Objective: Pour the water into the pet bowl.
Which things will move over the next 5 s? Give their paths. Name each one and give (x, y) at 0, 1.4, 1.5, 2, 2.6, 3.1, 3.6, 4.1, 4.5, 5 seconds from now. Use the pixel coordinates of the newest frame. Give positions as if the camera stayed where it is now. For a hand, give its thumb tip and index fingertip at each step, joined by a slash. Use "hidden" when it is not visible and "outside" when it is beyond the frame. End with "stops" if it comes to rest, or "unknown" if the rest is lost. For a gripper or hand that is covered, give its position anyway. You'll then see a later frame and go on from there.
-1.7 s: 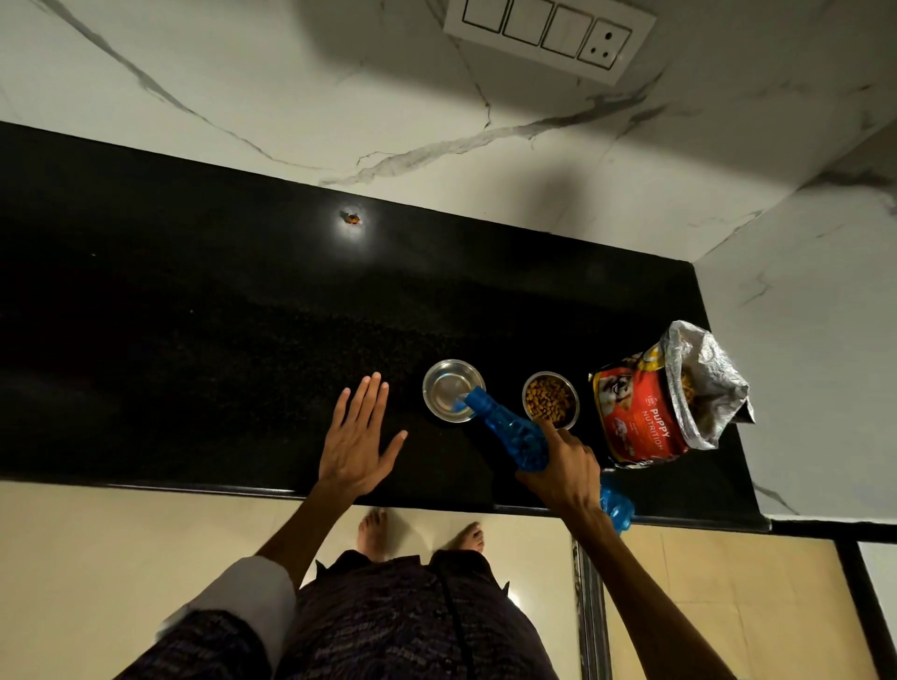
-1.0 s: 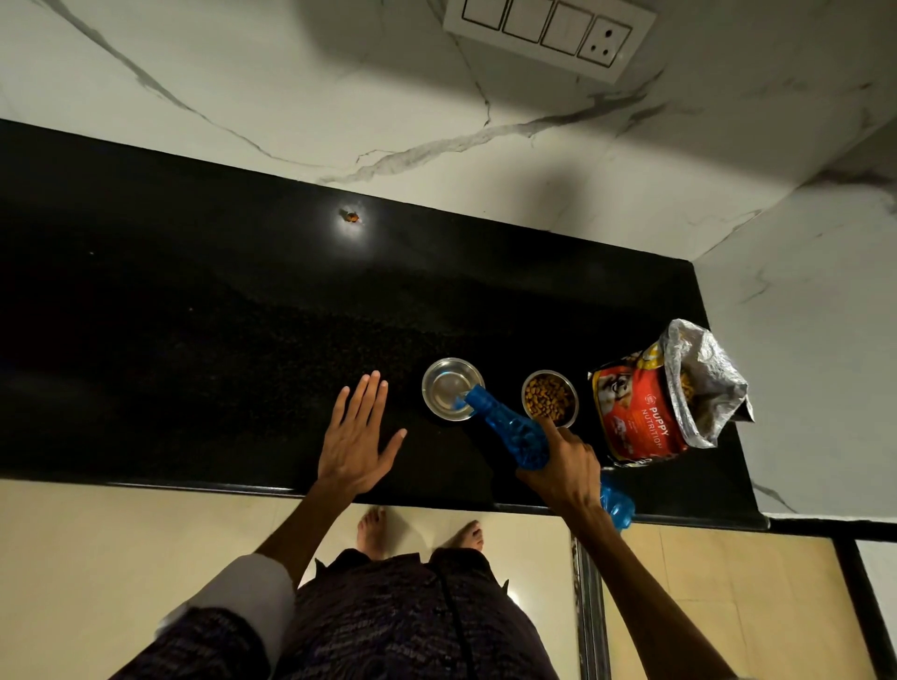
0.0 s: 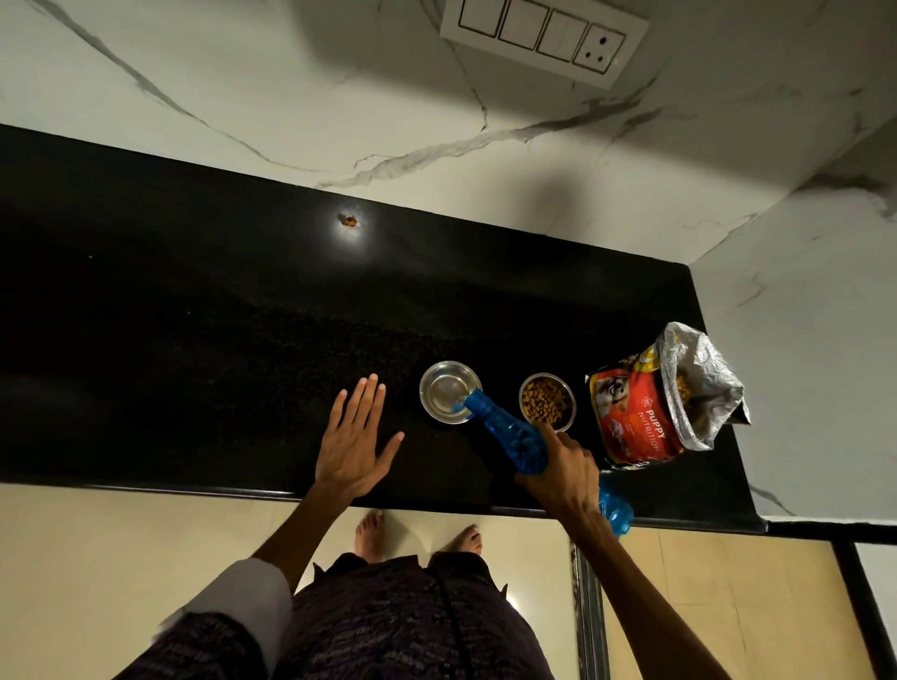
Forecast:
blue plastic water bottle: (534, 454) (535, 456) (535, 456) (533, 453) (486, 425) (404, 385) (384, 357) (391, 349) (390, 357) (389, 361)
left hand: (399, 432)/(377, 385) (400, 434)/(377, 386) (400, 433)/(378, 386) (400, 432)/(378, 385) (399, 433)/(380, 386) (361, 445)/(350, 409) (379, 413)/(347, 371) (380, 404)/(357, 369) (383, 400)/(360, 367) (390, 404)/(368, 380)
right hand: (513, 474)/(540, 421) (514, 476)/(541, 423) (514, 476)/(541, 423) (511, 475)/(537, 421) (456, 440)/(495, 391) (368, 395)/(410, 353) (348, 370)/(389, 327) (353, 374)/(395, 330) (384, 386)/(413, 345) (440, 390)/(453, 368)

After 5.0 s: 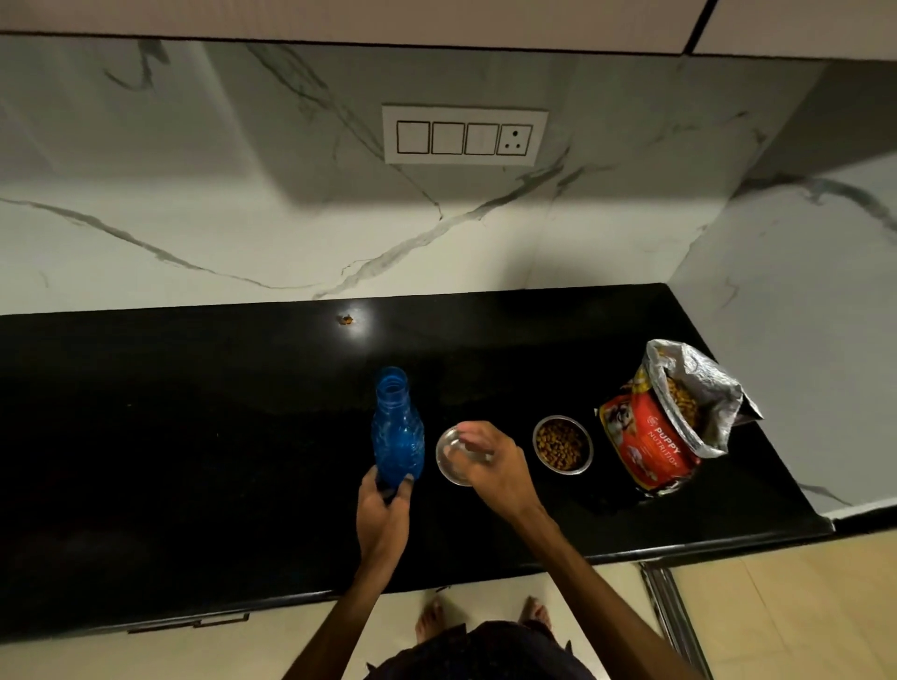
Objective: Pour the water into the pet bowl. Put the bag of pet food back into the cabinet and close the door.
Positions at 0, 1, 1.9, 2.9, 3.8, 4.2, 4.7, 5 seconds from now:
smooth brown cabinet door: (799, 28) (799, 28) (799, 28) (799, 28) outside outside outside outside
left hand: (408, 478)/(385, 459) (505, 468)/(487, 461) (647, 358)/(637, 357) (779, 55)/(770, 65) (784, 37)/(766, 51) (762, 102)/(808, 90) (812, 120)/(867, 95) outside
right hand: (449, 453)/(458, 430) (568, 443)/(569, 425) (732, 365)/(733, 344) outside outside outside outside outside

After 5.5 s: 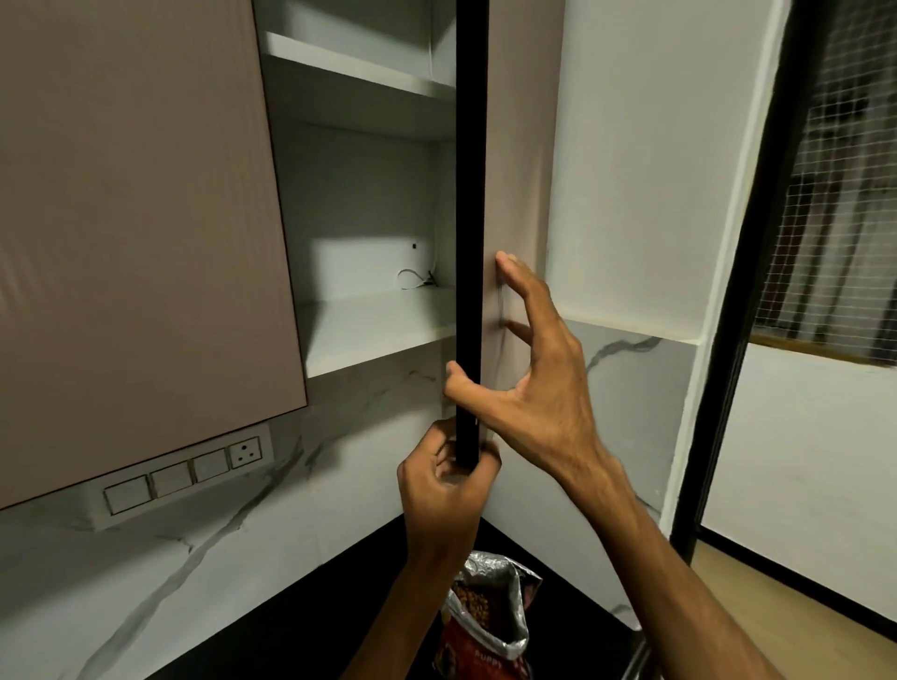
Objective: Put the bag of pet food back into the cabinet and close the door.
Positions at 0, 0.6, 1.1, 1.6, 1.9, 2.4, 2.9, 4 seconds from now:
smooth brown cabinet door: (507, 210) (603, 229) (685, 210) (735, 192) (733, 196) (725, 211) (581, 328) (581, 328)
left hand: (493, 444)/(486, 439) (626, 477)/(577, 373) (791, 478)/(669, 367) (844, 431)/(747, 353) (804, 429)/(751, 355) (791, 431)/(747, 361) (768, 460)/(722, 400) (535, 544)/(501, 505)
right hand: (453, 364)/(506, 258) (592, 375)/(642, 278) (749, 364)/(791, 291) (868, 339)/outside (878, 328)/outside (879, 323)/(895, 290) (806, 426)/(859, 400) (560, 546)/(569, 528)

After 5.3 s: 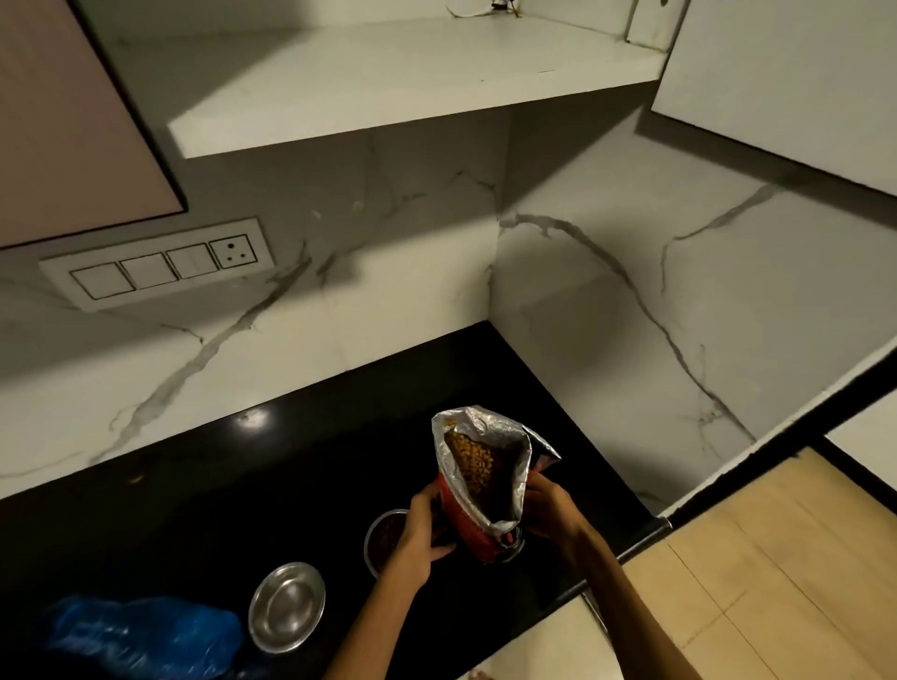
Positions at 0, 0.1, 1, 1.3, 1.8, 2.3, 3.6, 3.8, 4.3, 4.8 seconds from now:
red pet food bag: (485, 481) (485, 480) (490, 480) (486, 484) (491, 463) (500, 405) outside outside outside outside
left hand: (435, 485)/(450, 484) (434, 486)/(448, 483) (452, 482)/(471, 485) (448, 481)/(466, 484) (446, 455)/(465, 457) (432, 384)/(471, 383) outside outside outside outside
right hand: (522, 479)/(507, 482) (518, 478)/(502, 482) (516, 460)/(498, 467) (520, 467)/(498, 478) (533, 452)/(507, 453) (544, 391)/(521, 374) outside outside outside outside

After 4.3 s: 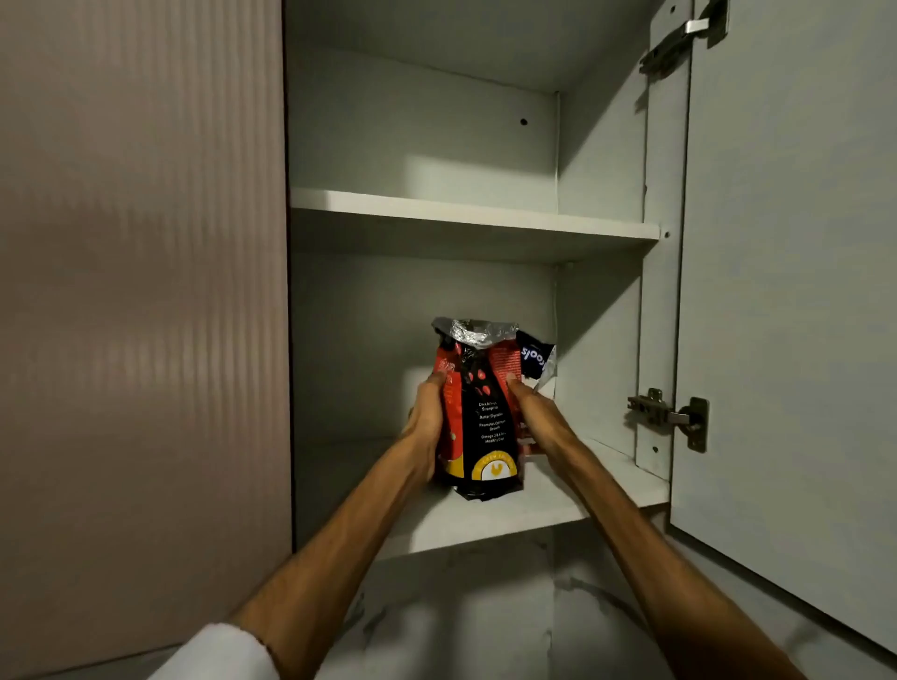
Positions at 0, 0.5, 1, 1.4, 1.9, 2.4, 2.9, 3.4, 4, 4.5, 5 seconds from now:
smooth brown cabinet door: (792, 301) (792, 301) (792, 301) (792, 301) (792, 301) (792, 301) (792, 301) outside outside outside outside
left hand: (438, 370)/(477, 395) (438, 378)/(472, 395) (444, 389)/(473, 404) (453, 402)/(478, 415) (507, 423)/(527, 431) (711, 434)/(719, 438) outside outside outside unknown
right hand: (511, 372)/(492, 396) (510, 385)/(489, 399) (513, 386)/(486, 406) (513, 396)/(490, 422) (543, 424)/(523, 439) (774, 447)/(715, 440) outside unknown

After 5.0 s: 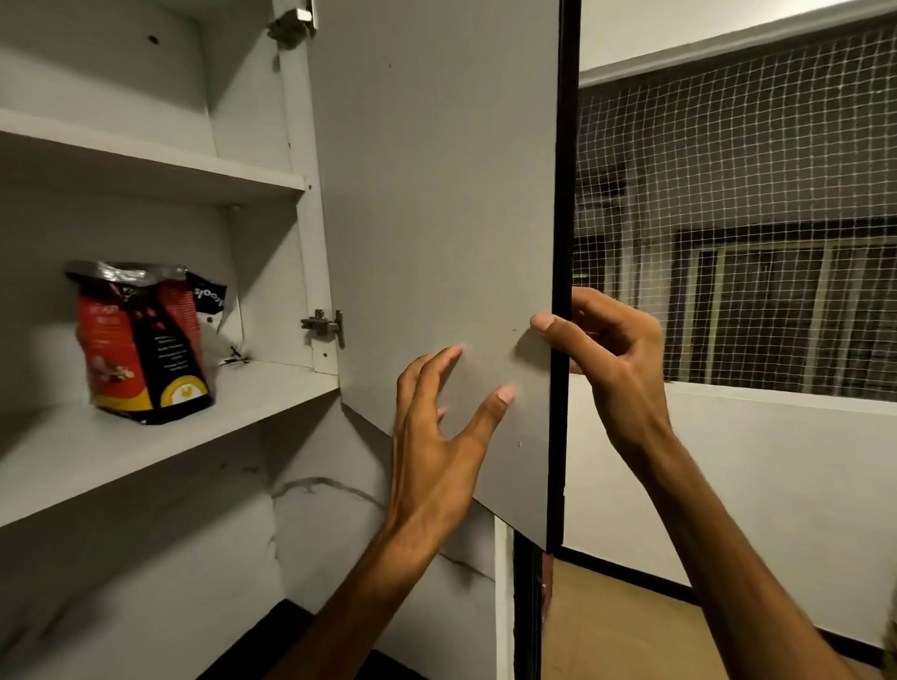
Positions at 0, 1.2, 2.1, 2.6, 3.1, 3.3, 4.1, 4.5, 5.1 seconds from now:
smooth brown cabinet door: (446, 245) (227, 289) (94, 245) (88, 252) (88, 254) (75, 264) (67, 287) stops
left hand: (508, 396)/(465, 340) (214, 453)/(272, 445) (16, 582)/(101, 507) (32, 594)/(64, 531) (30, 585)/(74, 515) (28, 580)/(51, 532) outside outside outside
right hand: (548, 312)/(534, 299) (201, 395)/(241, 309) outside/(15, 332) outside outside outside outside outside outside

